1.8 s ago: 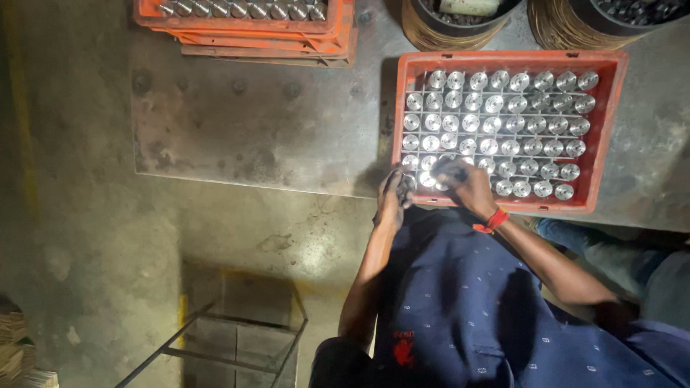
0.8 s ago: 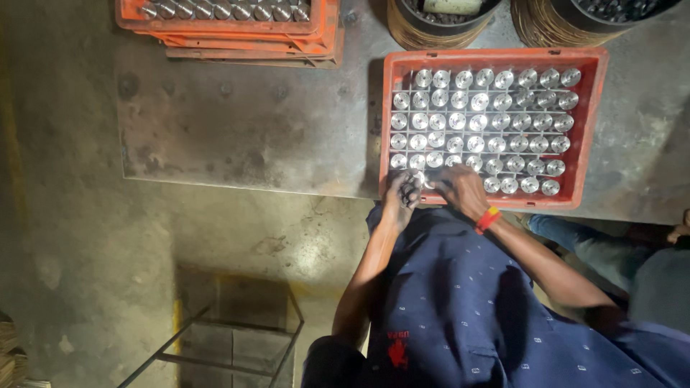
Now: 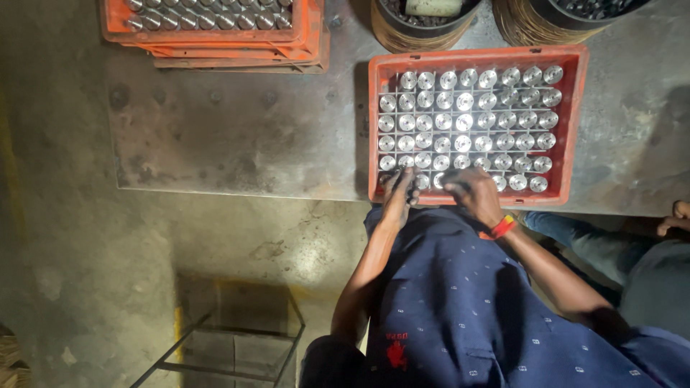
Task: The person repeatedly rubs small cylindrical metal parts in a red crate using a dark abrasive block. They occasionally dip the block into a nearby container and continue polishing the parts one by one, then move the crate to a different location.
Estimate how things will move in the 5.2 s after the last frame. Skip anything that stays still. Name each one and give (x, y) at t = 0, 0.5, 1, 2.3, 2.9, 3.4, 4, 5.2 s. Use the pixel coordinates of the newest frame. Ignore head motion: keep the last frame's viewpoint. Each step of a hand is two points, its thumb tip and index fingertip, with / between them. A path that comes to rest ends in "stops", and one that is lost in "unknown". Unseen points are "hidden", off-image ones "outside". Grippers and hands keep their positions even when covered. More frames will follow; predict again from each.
handful of small dark metal inserts: (412, 193) (434, 190) (425, 192) (465, 196) (452, 192) (473, 196) (461, 189) (476, 185)
left hand: (411, 171)/(417, 172) (440, 178)/(440, 169) (417, 168)/(422, 172) (472, 173)/(470, 196) (449, 171)/(458, 174) (482, 180)/(487, 170) (465, 170)/(475, 162) (484, 177)/(482, 165)
right hand: (445, 185)/(446, 181) (444, 179)/(440, 176) (454, 185)/(459, 180) (478, 183)/(474, 171) (491, 187)/(490, 181) (489, 188)/(481, 173) (501, 181)/(506, 177) (511, 178)/(511, 166)

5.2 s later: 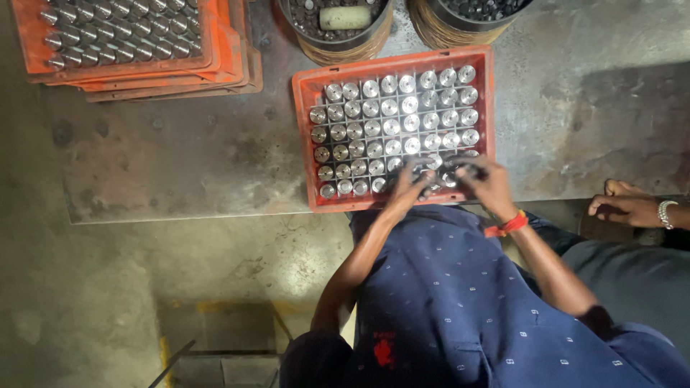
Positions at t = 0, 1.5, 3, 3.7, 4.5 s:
handful of small dark metal inserts: (427, 183) (418, 183) (416, 186) (379, 195) hidden
cream plastic cylinder with a side hole: (345, 17) (345, 17) (345, 17) (345, 17) outside
left hand: (433, 176)/(431, 163) (423, 160)/(425, 167) (417, 160)/(425, 161) (375, 175)/(380, 171) (327, 177)/(334, 175)
right hand: (458, 173)/(457, 162) (465, 153)/(470, 147) (464, 150)/(467, 141) (460, 83)/(461, 76) (326, 32)/(329, 15)

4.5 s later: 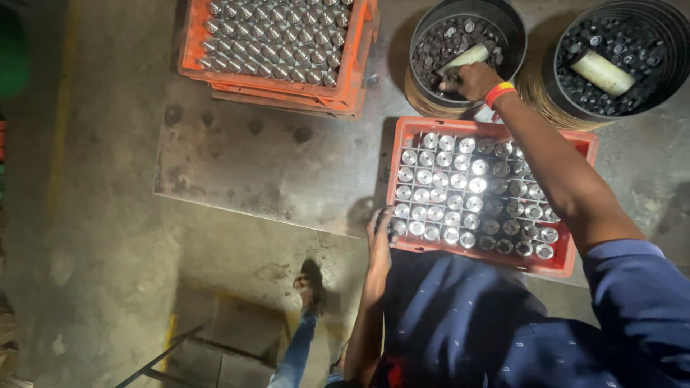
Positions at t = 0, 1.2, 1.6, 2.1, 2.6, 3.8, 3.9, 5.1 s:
handful of small dark metal inserts: hidden (432, 204) (419, 219) (385, 227) (403, 219) (397, 213) (397, 211) (415, 218)
left hand: (389, 211)/(394, 211) (416, 193)/(431, 188) (410, 199)/(423, 197) (374, 210)/(384, 209) (405, 206)/(408, 200) (388, 191)/(397, 192) (389, 191)/(402, 185) (419, 199)/(410, 199)
right hand: (430, 83)/(435, 69) (429, 170)/(423, 172) (420, 204)/(422, 196) (412, 211)/(413, 206) (420, 206)/(420, 197) (416, 167)/(418, 162) (418, 171)/(418, 164) (419, 220)/(419, 213)

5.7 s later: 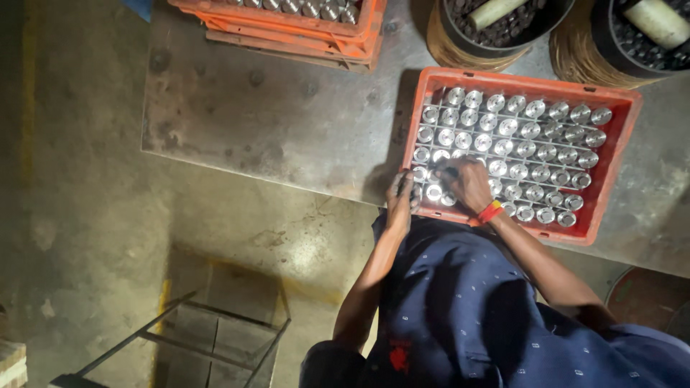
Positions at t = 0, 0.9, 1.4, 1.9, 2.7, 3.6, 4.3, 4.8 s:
handful of small dark metal inserts: (414, 195) (427, 194) (431, 195) (457, 203) (470, 205) (478, 208) (465, 205) (439, 198)
left hand: (411, 175)/(414, 177) (421, 175)/(429, 173) (423, 174)/(432, 177) (464, 188)/(466, 177) (474, 189)/(476, 178) (488, 195)/(483, 178) (468, 182)/(470, 182) (431, 174)/(441, 168)
right hand: (438, 176)/(439, 168) (456, 173)/(460, 166) (470, 187)/(473, 182) (467, 191)/(465, 185) (481, 197)/(478, 187) (490, 202)/(488, 195) (516, 190)/(521, 183) (458, 176)/(458, 165)

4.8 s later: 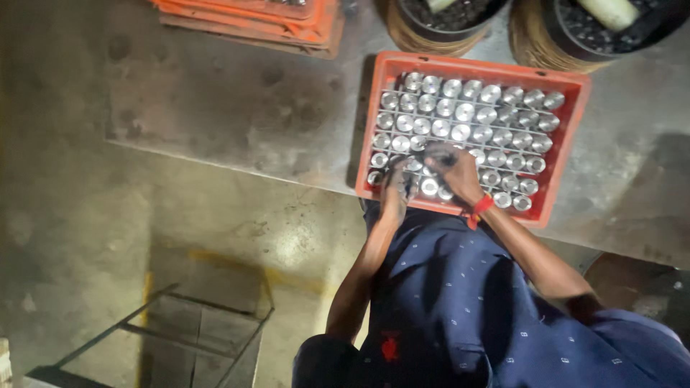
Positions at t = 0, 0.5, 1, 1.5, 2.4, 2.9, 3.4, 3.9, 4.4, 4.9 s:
handful of small dark metal inserts: (409, 185) hidden hidden hidden hidden (450, 42) (412, 168) (390, 171) stops
cream plastic cylinder with a side hole: (442, 2) (442, 2) (442, 2) (442, 2) outside outside stops
left hand: (401, 162)/(411, 155) (345, 161)/(377, 137) (346, 157)/(373, 131) (338, 163)/(363, 135) (319, 162)/(347, 142) (373, 141)/(389, 132) (404, 145)/(419, 143) (380, 153)/(391, 150) (381, 156)/(388, 158) (385, 151)/(395, 144)
right hand: (426, 163)/(427, 152) (411, 138)/(413, 130) (414, 137)/(418, 129) (418, 102)/(422, 91) outside outside/(447, 13) (419, 128)/(419, 125) (415, 103)/(414, 95) (433, 79)/(443, 65) (421, 84)/(427, 72)

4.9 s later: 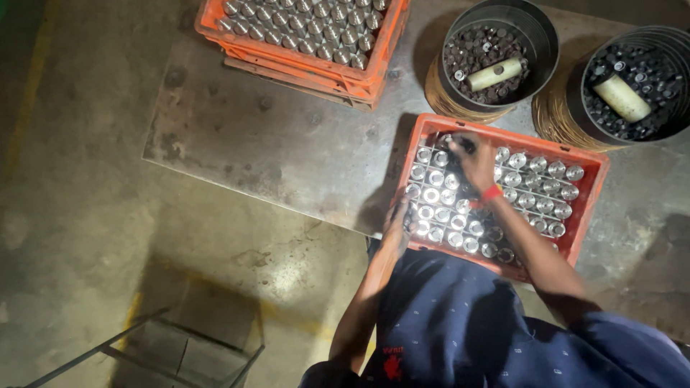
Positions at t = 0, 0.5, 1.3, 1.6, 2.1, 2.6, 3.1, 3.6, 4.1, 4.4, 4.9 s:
handful of small dark metal inserts: (408, 220) (414, 224) (422, 227) (423, 232) (438, 235) (437, 233) (440, 236) (452, 239) stops
left hand: (406, 199)/(415, 193) (413, 206)/(420, 206) (419, 208)/(427, 208) (423, 210)/(432, 209) (443, 220)/(449, 216) (443, 219)/(449, 213) (441, 216)/(448, 218) (454, 211)/(459, 212) (461, 225)/(467, 225) (449, 221)/(455, 226) (455, 221)/(455, 222)
right hand: (447, 142)/(453, 132) (455, 205)/(457, 196) (459, 212)/(461, 204) (459, 205)/(463, 198) (469, 221)/(470, 211) (475, 210)/(475, 201) (487, 217)/(490, 213) (468, 234)/(469, 224) (492, 232)/(492, 229) (512, 219)/(513, 213) (494, 214)/(494, 205)

